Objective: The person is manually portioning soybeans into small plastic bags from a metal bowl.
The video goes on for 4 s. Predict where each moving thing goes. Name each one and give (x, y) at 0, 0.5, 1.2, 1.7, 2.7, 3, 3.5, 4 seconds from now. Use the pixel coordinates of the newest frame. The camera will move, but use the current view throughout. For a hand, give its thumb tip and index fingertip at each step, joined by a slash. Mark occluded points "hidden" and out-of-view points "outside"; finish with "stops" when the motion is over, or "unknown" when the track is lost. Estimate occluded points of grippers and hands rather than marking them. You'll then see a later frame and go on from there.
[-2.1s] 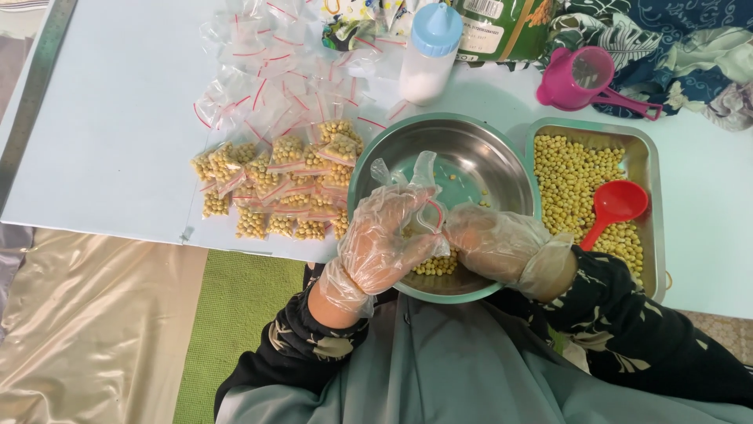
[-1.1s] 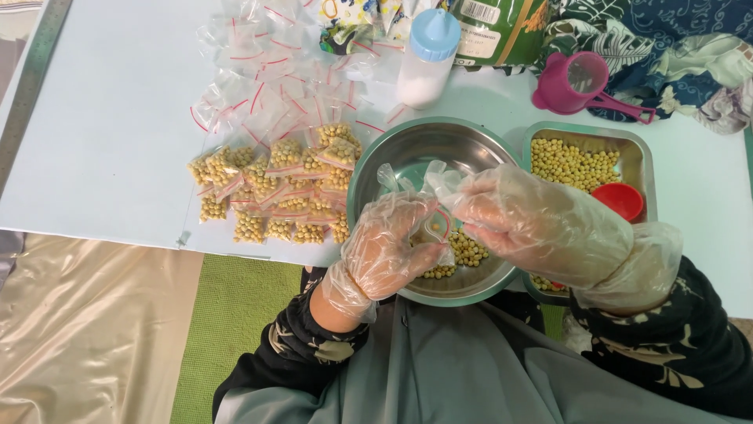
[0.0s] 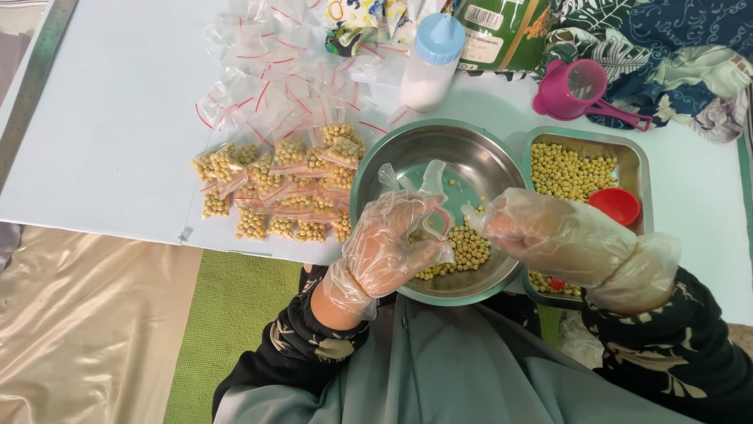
small clear zip bag with red seal: (435, 224) (440, 234) (423, 217) (414, 194) (429, 222) (440, 232) (443, 219) (439, 217)
left hand: (441, 249)/(441, 200) (447, 257)/(443, 215) (427, 230)/(432, 193) (420, 208)/(423, 183) (447, 246)/(451, 188) (455, 262)/(461, 216) (445, 245)/(449, 215) (444, 245)/(443, 210)
right hand: (502, 239)/(484, 231) (476, 227)/(460, 217) (475, 237)/(478, 233) (468, 233)/(468, 224) (486, 226)/(493, 232) (481, 246)/(461, 237) (494, 226)/(486, 218) (461, 265)/(448, 231)

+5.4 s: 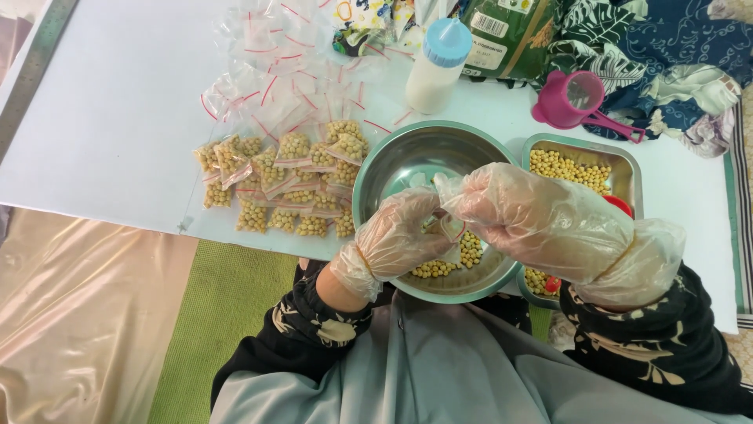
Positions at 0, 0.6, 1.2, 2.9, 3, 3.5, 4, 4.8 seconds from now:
small clear zip bag with red seal: (445, 224) (427, 209) (423, 213) (444, 234) (446, 237) (450, 234) (446, 236) (434, 226)
left hand: (447, 243)/(444, 217) (434, 229)/(436, 198) (435, 234)/(432, 203) (443, 250)/(449, 221) (445, 251)/(449, 220) (446, 254)/(453, 220) (445, 255)/(451, 218) (436, 243)/(439, 211)
right hand: (479, 227)/(458, 209) (464, 256)/(449, 232) (422, 273)/(408, 225) (443, 263)/(453, 233) (447, 262)/(456, 234) (503, 234)/(495, 219) (489, 242)/(463, 219) (463, 254)/(464, 237)

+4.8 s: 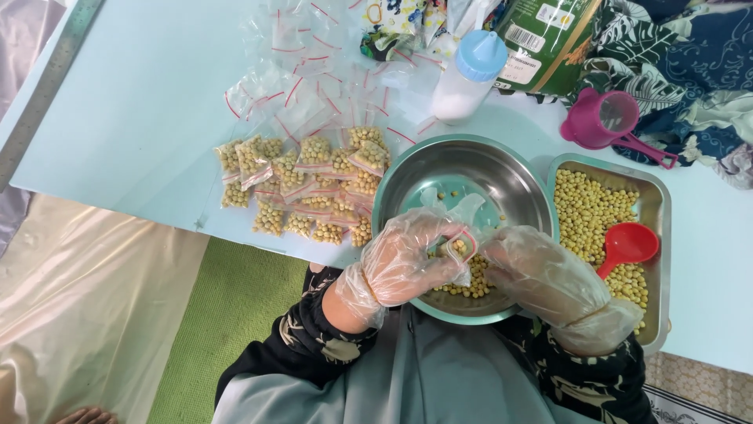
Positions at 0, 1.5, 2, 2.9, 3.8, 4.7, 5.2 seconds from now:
small clear zip bag with red seal: (459, 246) (468, 264) (453, 252) (462, 255) (470, 260) (455, 238) (460, 242)
left hand: (460, 264)/(465, 230) (468, 280)/(484, 243) (450, 271)/(458, 233) (469, 273)/(470, 238) (466, 278)/(477, 243) (455, 260)/(462, 220) (470, 267)/(470, 227)
right hand: (483, 271)/(484, 252) (512, 271)/(475, 236) (512, 269)/(490, 243) (451, 280)/(468, 253) (509, 276)/(480, 244) (494, 265)/(495, 247) (483, 285)/(461, 264)

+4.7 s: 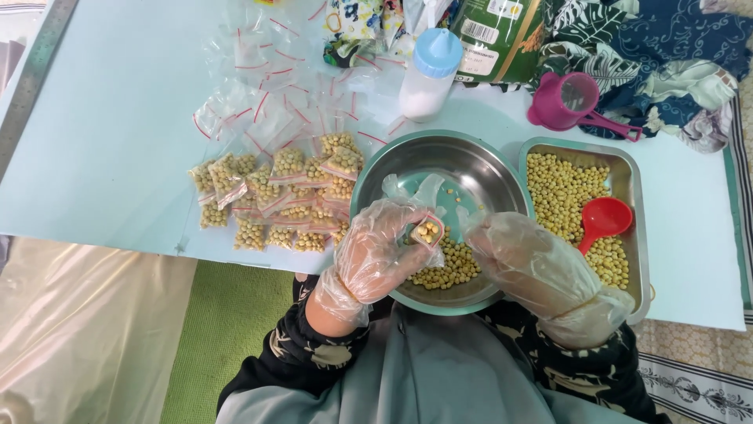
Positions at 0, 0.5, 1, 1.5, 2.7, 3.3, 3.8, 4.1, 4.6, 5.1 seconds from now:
small clear zip bag with red seal: (427, 232) (432, 236) (434, 239) (434, 238) (430, 236) (436, 234) (437, 234) (443, 241) (448, 247) (447, 252)
left hand: (430, 254)/(432, 214) (444, 259)/(441, 220) (445, 259)/(442, 220) (438, 258)/(441, 223) (432, 254)/(437, 216) (444, 255)/(444, 217) (444, 251)/(444, 216) (447, 255)/(449, 220) (446, 263)/(448, 229) (451, 269)/(457, 227)
right hand: (473, 255)/(472, 236) (464, 275)/(442, 257) (424, 277)/(442, 250) (498, 257)/(481, 240) (485, 273)/(473, 242) (459, 266)/(442, 249) (431, 281)/(449, 253) (479, 255)/(471, 247) (481, 251)/(468, 230) (478, 262)/(454, 250)

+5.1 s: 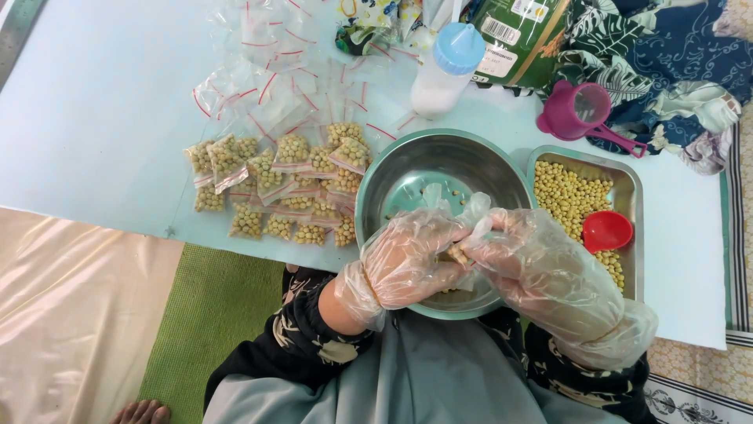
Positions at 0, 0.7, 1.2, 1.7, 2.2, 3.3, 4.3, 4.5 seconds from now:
small clear zip bag with red seal: (456, 253) (456, 242) (461, 242) (439, 228) (438, 225) (458, 246) (464, 244) (468, 254)
left hand: (458, 271)/(467, 229) (456, 266)/(465, 224) (468, 267)/(470, 235) (452, 240)/(454, 208) (431, 222)/(439, 206) (472, 275)/(463, 225) (454, 259)/(461, 225) (457, 251)/(465, 239)
right hand: (487, 265)/(465, 252) (477, 245)/(478, 234) (492, 248)/(498, 217) (503, 254)/(512, 226) (500, 249)/(505, 231) (491, 246)/(491, 243) (485, 265)/(490, 261) (487, 261)/(488, 258)

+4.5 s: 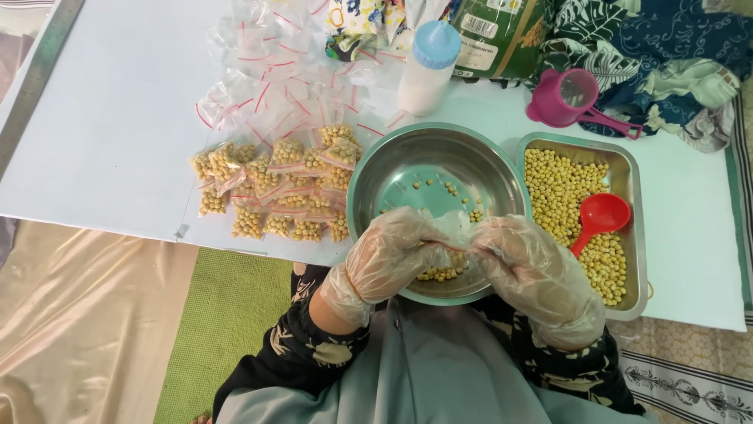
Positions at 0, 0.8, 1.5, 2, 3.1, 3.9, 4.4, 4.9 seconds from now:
left hand: (443, 248)/(450, 235) (447, 239)/(444, 237) (457, 266)/(455, 236) (452, 251)/(452, 245) (434, 249)/(441, 249) (436, 245)/(435, 255) (439, 245)/(434, 259) (446, 257)/(445, 259)

